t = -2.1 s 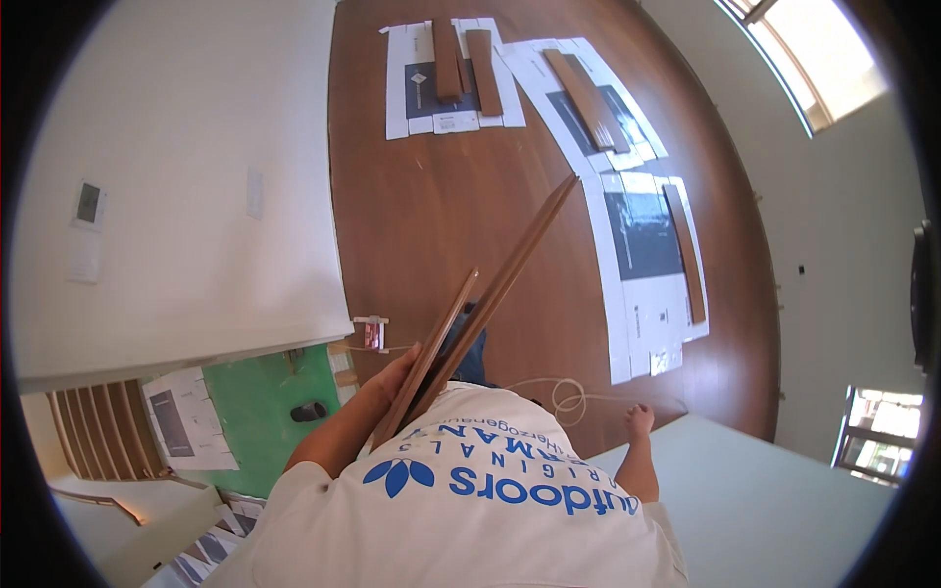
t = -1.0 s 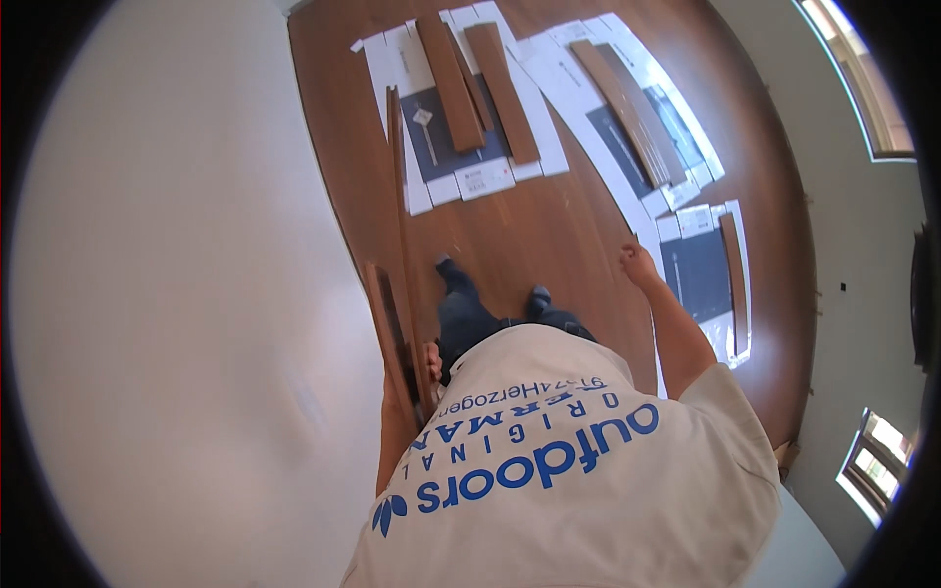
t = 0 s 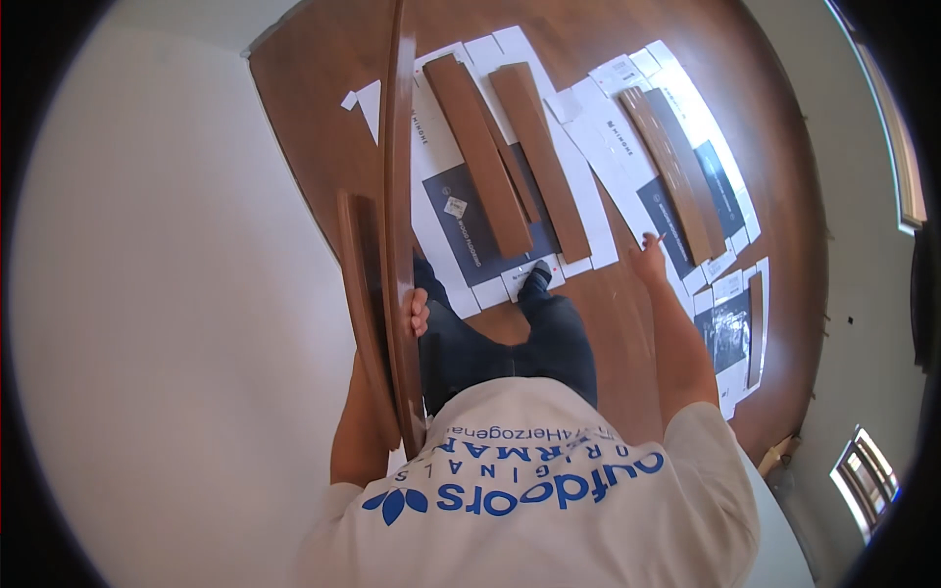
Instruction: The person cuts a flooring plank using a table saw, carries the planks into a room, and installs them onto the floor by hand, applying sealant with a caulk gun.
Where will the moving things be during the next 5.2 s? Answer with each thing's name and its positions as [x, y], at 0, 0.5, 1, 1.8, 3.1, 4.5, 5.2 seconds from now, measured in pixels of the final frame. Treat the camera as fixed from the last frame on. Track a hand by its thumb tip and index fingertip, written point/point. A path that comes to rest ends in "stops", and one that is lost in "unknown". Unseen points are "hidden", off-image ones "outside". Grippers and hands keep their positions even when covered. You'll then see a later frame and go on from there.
long wooden flooring plank: [398, 235] [373, 142] [357, 158] [355, 149] [364, 153] [368, 145] [381, 144]
short wooden flooring plank: [363, 323] [343, 139] [332, 165] [334, 152] [344, 148] [349, 145] [360, 141]
wooden flooring plank: [481, 151] [481, 151] [480, 137] [431, 154] [398, 110] stops
wooden flooring plank: hidden hidden hidden [483, 152] [432, 155] hidden [448, 154]
wooden flooring plank: hidden hidden hidden hidden [488, 166] [427, 160] [455, 189]
red pencil: [657, 238] [521, 157] [480, 132] [442, 166] [445, 173] [456, 179] [507, 172]
left hand: [360, 309]/[415, 306] [364, 136]/[383, 141] [359, 164]/[370, 156] [361, 154]/[369, 150] [370, 156]/[373, 157] [378, 152]/[383, 151] [384, 151]/[387, 151]
right hand: [633, 250]/[648, 236] [495, 175]/[515, 155] [463, 156]/[478, 128] [427, 184]/[438, 161] [432, 184]/[447, 162] [439, 187]/[454, 172] [478, 182]/[504, 164]

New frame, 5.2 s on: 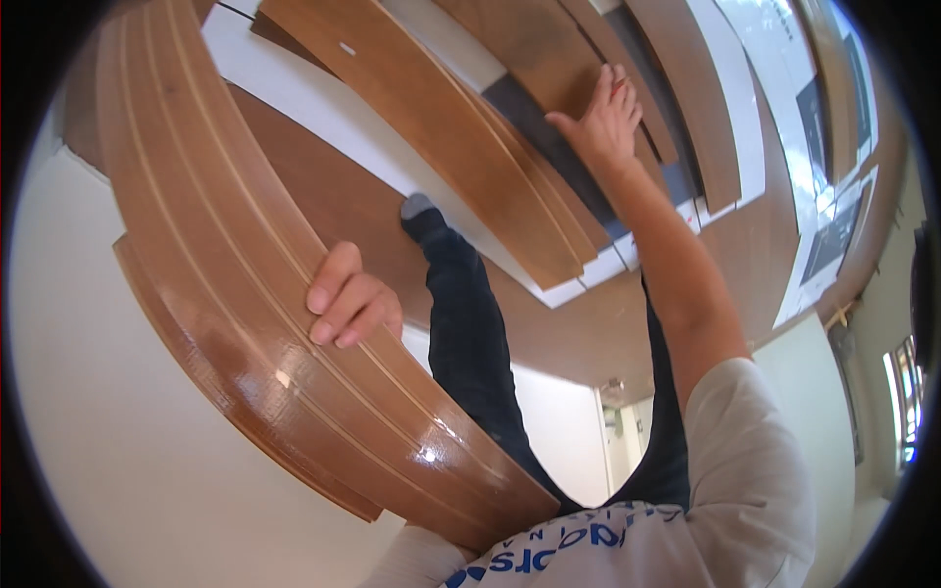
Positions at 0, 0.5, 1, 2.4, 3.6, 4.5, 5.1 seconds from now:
long wooden flooring plank: [265, 294] [259, 283] [258, 278] [255, 309] [258, 306] [264, 359] [263, 355]
short wooden flooring plank: [213, 397] [214, 388] [214, 389] [215, 406] [222, 404] [227, 450] [210, 413]
wooden plank with dark patch: [559, 66] [518, 31] [423, 111] [365, 113] [365, 113] [409, 187] [508, 87]
wooden flooring plank: hidden hidden [545, 60] [661, 37] outside [502, 155] [502, 155]
red pencil: [613, 84] [595, 59] [501, 160] [719, 66] [645, 51] [494, 77] [627, 36]
left hand: [293, 293]/[305, 310] [296, 285]/[309, 269] [294, 279]/[311, 266] [292, 296]/[304, 294] [274, 304]/[303, 270] [256, 307]/[274, 310] [257, 315]/[277, 310]
right hand: [546, 111]/[602, 63] [531, 111]/[574, 50] [445, 218]/[491, 148] [671, 96]/[690, 54] [589, 83]/[626, 41] [456, 124]/[482, 90] [585, 39]/[589, 35]

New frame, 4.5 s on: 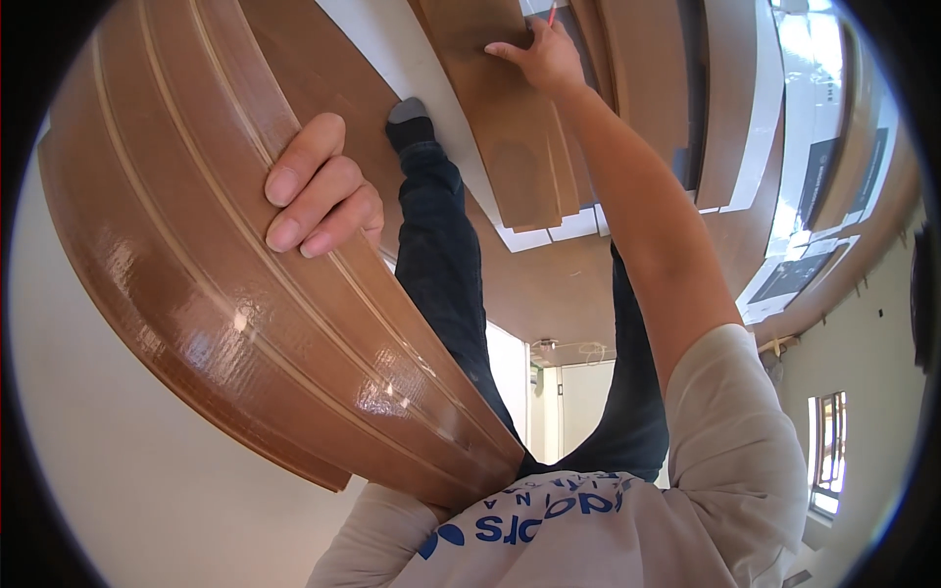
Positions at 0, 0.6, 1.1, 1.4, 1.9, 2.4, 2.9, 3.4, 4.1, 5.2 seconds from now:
long wooden flooring plank: [235, 235] [235, 229] [209, 262] [193, 221] [196, 224] [229, 223] [209, 282] hidden hidden [827, 392]
short wooden flooring plank: [162, 375] [141, 315] [182, 411] [129, 323] [124, 340] [160, 374] [163, 417] hidden hidden [791, 432]
wooden flooring plank: [565, 176] [565, 176] [565, 176] [463, 35] [463, 48] [394, 96] [458, 117] hidden [718, 471] [693, 438]
wooden plank with dark patch: [493, 66] [623, 28] [631, 31] [684, 17] stops
red pencil: [551, 15] [699, 34] [680, 20] [562, 68] [558, 58] [470, 142] [558, 204] [840, 434] [698, 463] hidden
left hand: [241, 160]/[273, 161] [238, 171]/[280, 161] [235, 152]/[256, 161] [229, 170]/[252, 179] [232, 172]/[260, 177] [266, 160]/[295, 160] [240, 217]/[271, 238] unknown
right hand: [495, 44]/[531, 22] [659, 19]/[661, 17] [645, 11]/[656, 3] [501, 81]/[539, 53] [492, 85]/[521, 61] [434, 165]/[445, 161] [512, 215]/[522, 206] [842, 402]/[842, 393] [695, 460]/[696, 450] [665, 443]/[647, 440]

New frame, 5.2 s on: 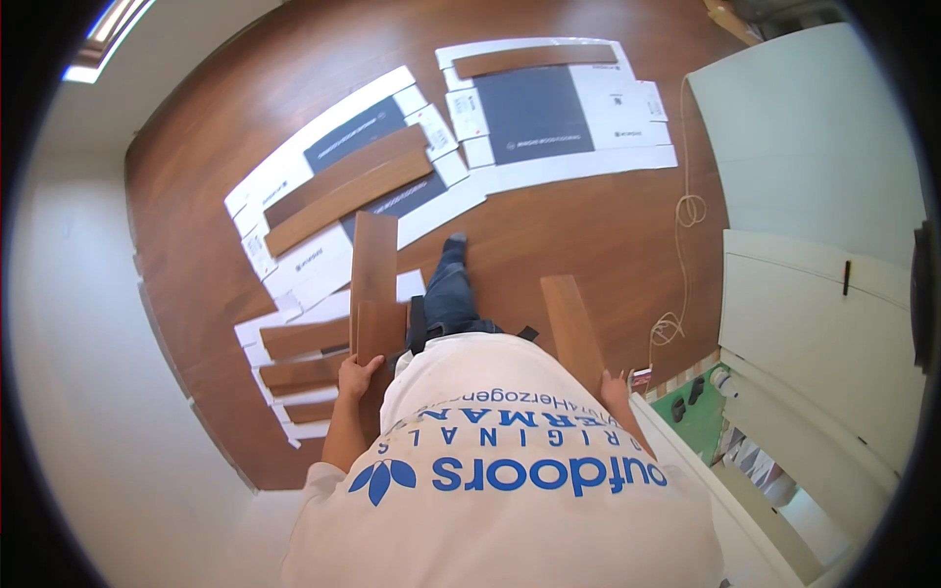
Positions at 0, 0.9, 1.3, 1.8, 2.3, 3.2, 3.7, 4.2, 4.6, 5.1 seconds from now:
long wooden flooring plank: [375, 287] [535, 41] outside outside outside outside [779, 19] [807, 63] [829, 100] [842, 143]
short wooden flooring plank: [381, 353] [544, 61] [567, 6] outside outside outside [773, 7] [801, 48] [821, 80] [838, 126]
wooden flooring plank: [578, 345] [690, 163] [717, 95] [732, 37] [733, 21] [776, 29] [793, 56] [803, 80] [806, 90] [819, 116]
red pencil: hidden [723, 185] [750, 116] [751, 56] [749, 39] hidden hidden [801, 83] [797, 79] [808, 102]
left hand: [381, 359]/[366, 357] [549, 62]/[530, 66] [571, 2]/[550, 5] outside outside outside [773, 2]/outside [801, 43]/[796, 40] [823, 79]/[820, 79] [840, 126]/[838, 127]
right hand: [605, 369]/[610, 381] [715, 170]/[713, 193] [743, 103]/[739, 121] [745, 47]/[743, 58] [747, 30]/[744, 42] [778, 35]/[768, 33] [792, 60]/[784, 56] [802, 80]/[794, 75] [801, 82]/[791, 75] [812, 107]/[804, 99]

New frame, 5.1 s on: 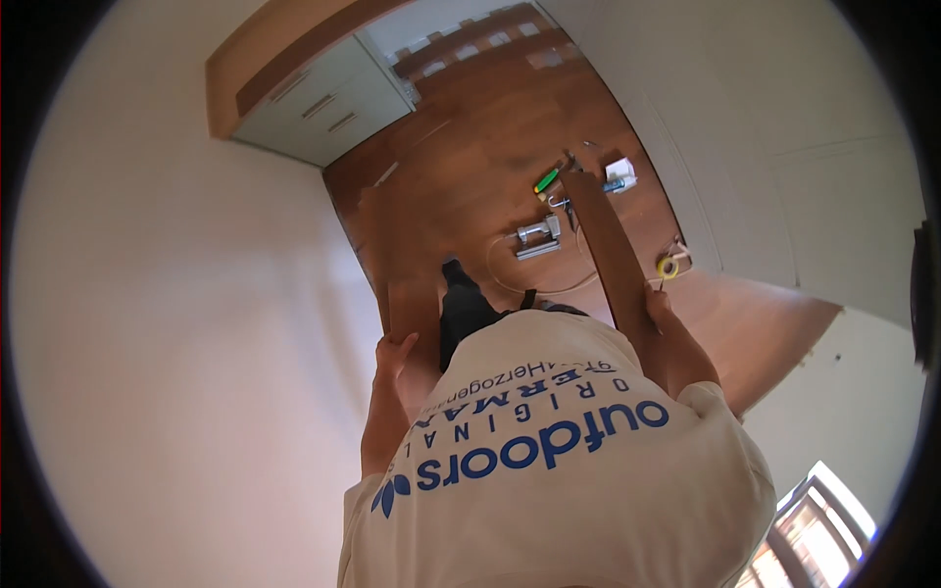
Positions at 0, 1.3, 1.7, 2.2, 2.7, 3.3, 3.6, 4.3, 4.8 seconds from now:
long wooden flooring plank: [404, 272] [493, 69] [524, 71] [496, 60] [501, 86] [510, 97] [500, 93] stops
short wooden flooring plank: [416, 331] [451, 87] [485, 83] [463, 84] [479, 102] [486, 107] [497, 88] [567, 106] [567, 108]
wooden flooring plank: [617, 272] [579, 196] [566, 255] [544, 265] [570, 259] stops
long reddish wooden plank: [478, 66] [478, 66] [478, 66] [478, 66] [478, 66] [478, 66] [478, 66] [509, 52] [507, 40]
red pencil: [660, 285] [581, 290] [547, 315] [531, 310] [557, 314] [566, 156] [553, 127] stops
left hand: [416, 335]/[402, 333] [455, 83]/[448, 79] [483, 81]/[480, 76] [453, 86]/[440, 77] [469, 104]/[463, 100] [474, 102]/[468, 98] [493, 86]/[490, 83] [485, 64]/[474, 57] [478, 46]/[466, 52]
right hand: [644, 280]/[644, 298] [579, 264]/[569, 278] [553, 298]/[541, 304] [535, 297]/[526, 302] [556, 291]/[558, 299] [551, 148]/[557, 147] [531, 118]/[542, 115] [576, 105]/[574, 116] [577, 106]/[575, 115]

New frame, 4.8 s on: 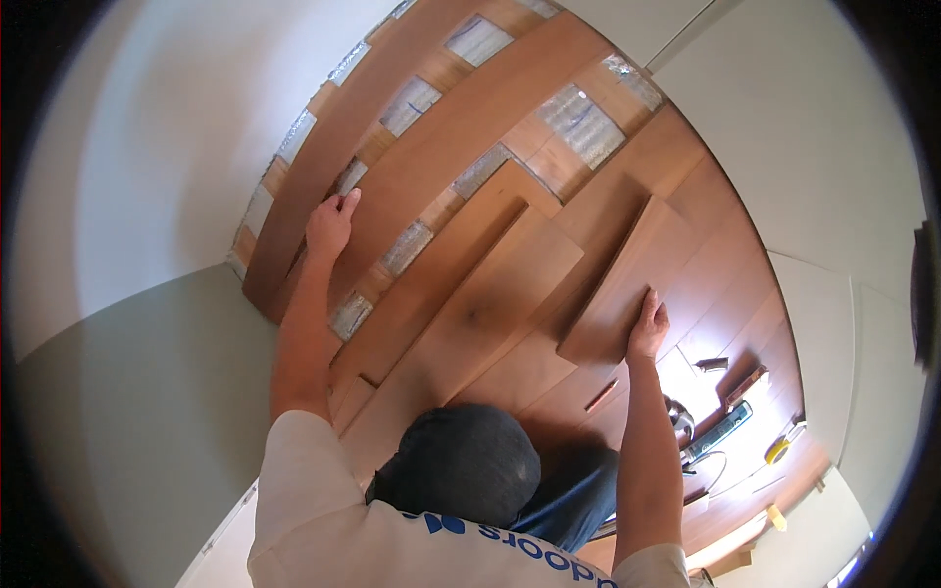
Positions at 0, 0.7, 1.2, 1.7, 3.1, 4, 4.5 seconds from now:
short wooden flooring plank: [628, 284] [626, 281] [617, 293] [512, 391] [562, 501] [569, 531] [497, 543]
long reddish wooden plank: [419, 162] [359, 99] outside stops
caulk gun: [715, 435] [715, 435] [715, 435] [715, 435] outside outside [670, 579]
left hand: [358, 190]/[343, 205] [284, 154]/[280, 162] [445, 250]/[441, 216] [444, 411]/[493, 328] [457, 564]/[491, 420] [491, 587]/[544, 470] outside/[440, 496]
right hand: [656, 290]/[646, 292] [641, 293]/[632, 310] [642, 298]/[624, 299] [652, 444]/[661, 427] outside outside outside

